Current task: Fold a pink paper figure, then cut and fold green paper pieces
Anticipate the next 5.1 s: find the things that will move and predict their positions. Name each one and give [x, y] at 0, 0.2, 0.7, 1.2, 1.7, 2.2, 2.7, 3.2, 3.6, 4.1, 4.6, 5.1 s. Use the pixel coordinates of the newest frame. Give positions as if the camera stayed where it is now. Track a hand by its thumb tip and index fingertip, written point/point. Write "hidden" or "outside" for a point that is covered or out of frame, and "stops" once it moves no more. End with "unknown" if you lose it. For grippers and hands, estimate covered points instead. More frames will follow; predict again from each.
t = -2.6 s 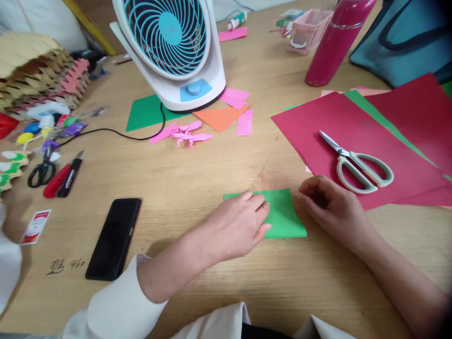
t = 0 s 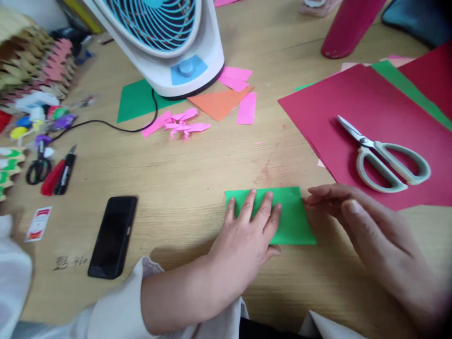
folded light green paper: [277, 217] [279, 215] [275, 212] [272, 212] [272, 213] [266, 209] [266, 214] [267, 214] [267, 212] [265, 213] [263, 214] [263, 217]
left hand: [277, 249]/[278, 208] [278, 247]/[278, 207] [285, 268]/[274, 210] [280, 276]/[272, 220] [275, 279]/[273, 226] [275, 282]/[272, 227] [271, 290]/[276, 236] [278, 296]/[282, 236] [296, 309]/[287, 235] [319, 315]/[308, 237] [317, 334]/[288, 237] [281, 322]/[249, 238]

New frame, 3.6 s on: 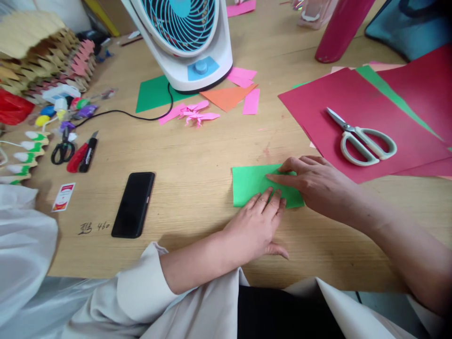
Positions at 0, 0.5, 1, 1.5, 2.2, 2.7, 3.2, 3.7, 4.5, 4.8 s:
folded light green paper: [267, 184] [265, 185] [263, 185] [263, 187] [262, 187] [270, 186] [266, 185] [268, 184] [259, 157] [256, 160]
left hand: [289, 258]/[283, 201] [307, 262]/[300, 202] [306, 273]/[284, 202] [276, 267]/[251, 205] [268, 244]/[244, 199] [269, 229]/[265, 195] [266, 216]/[261, 192] [258, 198]/[260, 197] [251, 159]/[251, 158] [246, 156]/[249, 158]
right hand: [296, 183]/[269, 180] [291, 188]/[270, 181] [285, 191]/[270, 179] [287, 190]/[269, 177] [277, 200]/[268, 183] [300, 293]/[254, 286] [361, 235]/[324, 196] [291, 196]/[279, 197] [281, 159]/[271, 163] [272, 171]/[265, 176]

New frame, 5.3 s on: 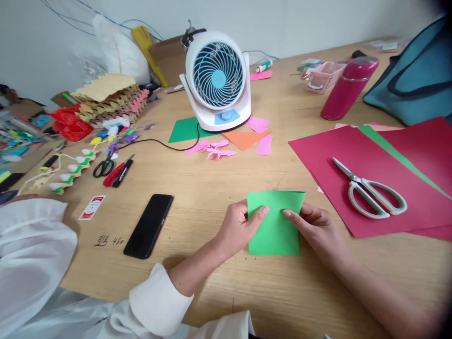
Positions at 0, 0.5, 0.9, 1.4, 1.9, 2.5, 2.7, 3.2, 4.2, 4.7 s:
folded light green paper: [275, 224] [276, 211] [279, 210] [275, 212] [277, 195] [271, 185] [273, 189] [264, 224] [268, 227] [268, 226]
left hand: [269, 209]/[264, 222] [264, 210]/[263, 221] [255, 211]/[266, 198] [257, 211]/[272, 201] [238, 183]/[249, 184] [250, 194]/[244, 191] [229, 180]/[234, 182] [262, 216]/[256, 216] [254, 202]/[248, 219] [256, 204]/[239, 218]
right hand: [284, 212]/[278, 210] [287, 211]/[281, 206] [291, 214]/[282, 202] [296, 204]/[286, 219] [299, 204]/[297, 220] [290, 207]/[290, 216] [296, 212]/[296, 217] [292, 215]/[299, 224] [296, 205]/[307, 226] [294, 206]/[309, 225]

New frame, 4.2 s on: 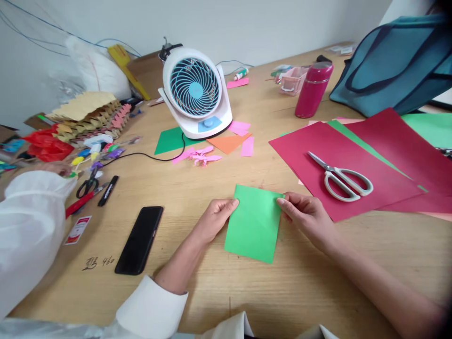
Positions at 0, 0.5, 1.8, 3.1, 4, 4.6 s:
folded light green paper: [254, 223] [254, 223] [251, 231] [255, 262] [267, 245] [268, 236]
left hand: [239, 202]/[236, 219] [241, 203]/[228, 219] [236, 198]/[223, 215] [257, 217]/[240, 231] [250, 223]/[232, 232] [238, 201]/[241, 208]
right hand: [276, 199]/[289, 217] [274, 200]/[290, 216] [270, 207]/[283, 223] [261, 224]/[280, 237] [272, 210]/[284, 224] [276, 205]/[277, 215]

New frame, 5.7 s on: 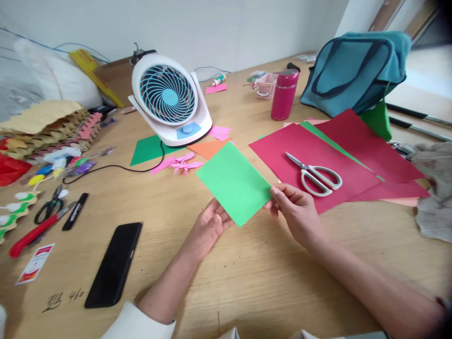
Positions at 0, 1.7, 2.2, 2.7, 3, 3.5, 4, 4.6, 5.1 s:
folded light green paper: [235, 183] [212, 194] [202, 192] [203, 192] [204, 193] [211, 193] stops
large white-handled scissors: [311, 173] hidden [281, 212] [275, 223] [272, 231] [272, 227] stops
left hand: [219, 213]/[230, 196] [206, 200]/[208, 194] [196, 198]/[201, 191] [196, 198]/[201, 190] [197, 198]/[203, 191] [203, 199]/[207, 194] [206, 201]/[205, 196] [202, 198]/[176, 178] [205, 200]/[202, 189]

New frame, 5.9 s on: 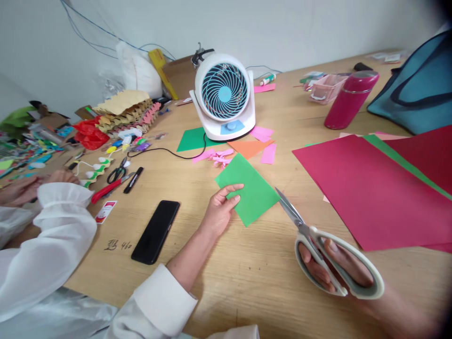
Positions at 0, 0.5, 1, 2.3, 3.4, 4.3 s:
large white-handled scissors: [314, 240] [313, 243] [313, 241] [320, 245] [317, 252] [310, 253]
left hand: [243, 197]/[241, 187] [245, 200]/[245, 190] [248, 203]/[248, 193] [242, 198]/[240, 188] [239, 197]/[237, 187] [244, 202]/[243, 195]
right hand: [322, 242]/[303, 263] [318, 244]/[301, 262] [316, 241]/[302, 261] [329, 245]/[306, 268] [328, 251]/[303, 275] [322, 255]/[294, 273]

